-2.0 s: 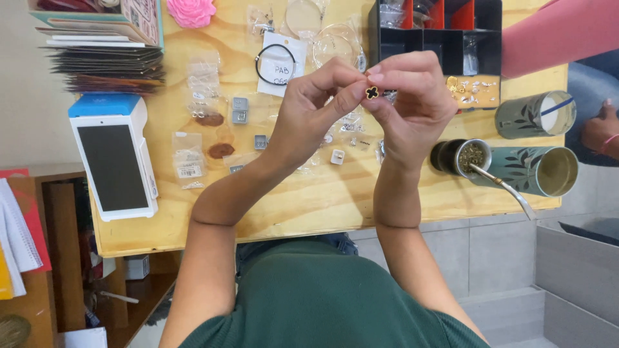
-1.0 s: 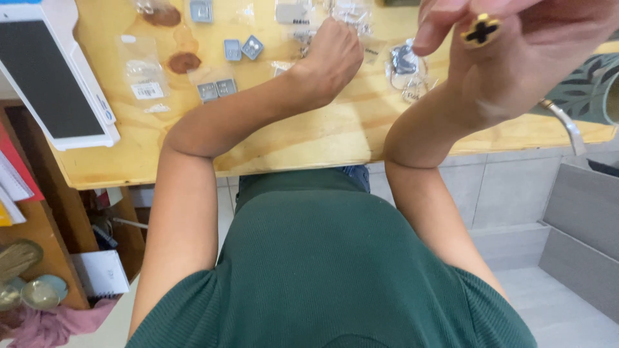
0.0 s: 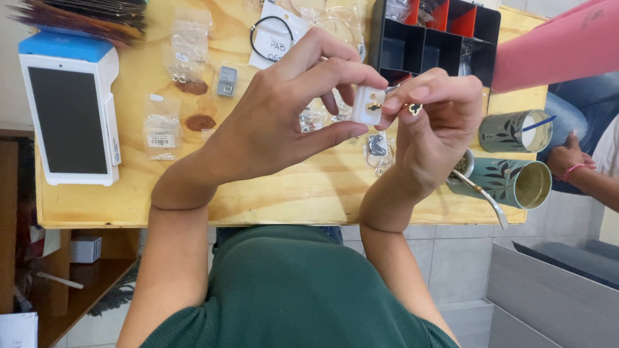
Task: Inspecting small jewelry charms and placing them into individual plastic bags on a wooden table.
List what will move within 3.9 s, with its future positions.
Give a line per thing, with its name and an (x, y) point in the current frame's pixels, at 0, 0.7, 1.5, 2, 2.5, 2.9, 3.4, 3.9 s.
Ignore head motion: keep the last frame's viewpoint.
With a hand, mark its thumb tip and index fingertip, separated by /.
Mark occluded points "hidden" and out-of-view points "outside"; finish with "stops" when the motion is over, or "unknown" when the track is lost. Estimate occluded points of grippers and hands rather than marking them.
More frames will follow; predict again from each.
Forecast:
black and gold clover earring: (414, 109) (415, 133) (433, 145) (445, 132) (468, 127) (459, 122) (395, 92) (387, 100)
small white earring card with clover stud: (368, 105) (374, 122) (385, 152) (382, 140) (360, 142) (346, 143) (332, 144) (332, 144)
left hand: (371, 125)/(384, 85) (372, 147)/(395, 97) (377, 175)/(409, 130) (379, 162)/(398, 120) (346, 150)/(341, 156) (326, 146)/(339, 143) (358, 75)/(373, 70) (371, 110)/(383, 84)
right hand: (409, 107)/(422, 97) (421, 127)/(447, 108) (428, 138)/(448, 116) (434, 130)/(446, 120) (457, 126)/(478, 117) (449, 120)/(465, 109) (405, 98)/(417, 83) (390, 96)/(398, 75)

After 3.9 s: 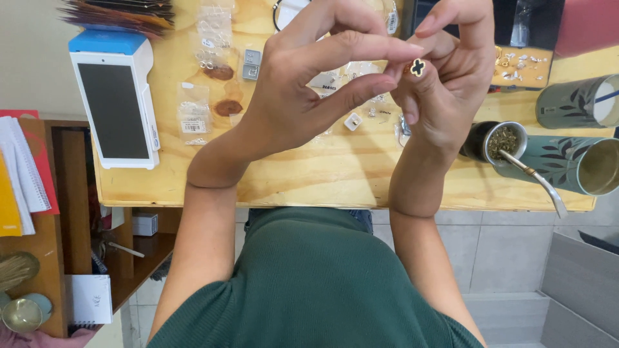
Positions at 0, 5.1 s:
small white earring card with clover stud: (353, 122) (401, 69)
left hand: (396, 79)/(410, 48) (401, 78)/(362, 87)

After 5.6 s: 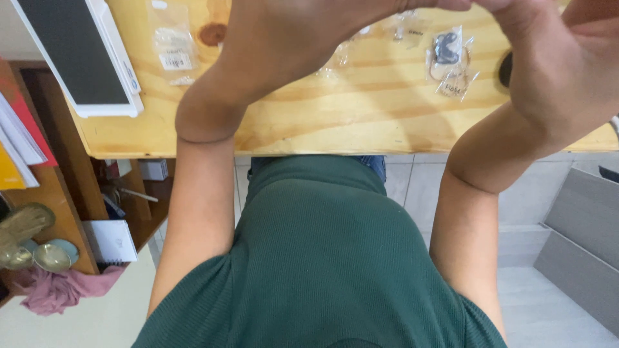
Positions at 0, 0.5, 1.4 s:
black and gold clover earring: hidden (375, 80) (393, 77)
small white earring card with clover stud: (399, 49) (372, 79) (388, 78)
small clear plastic bag with label: (332, 64) (343, 70) (352, 74)

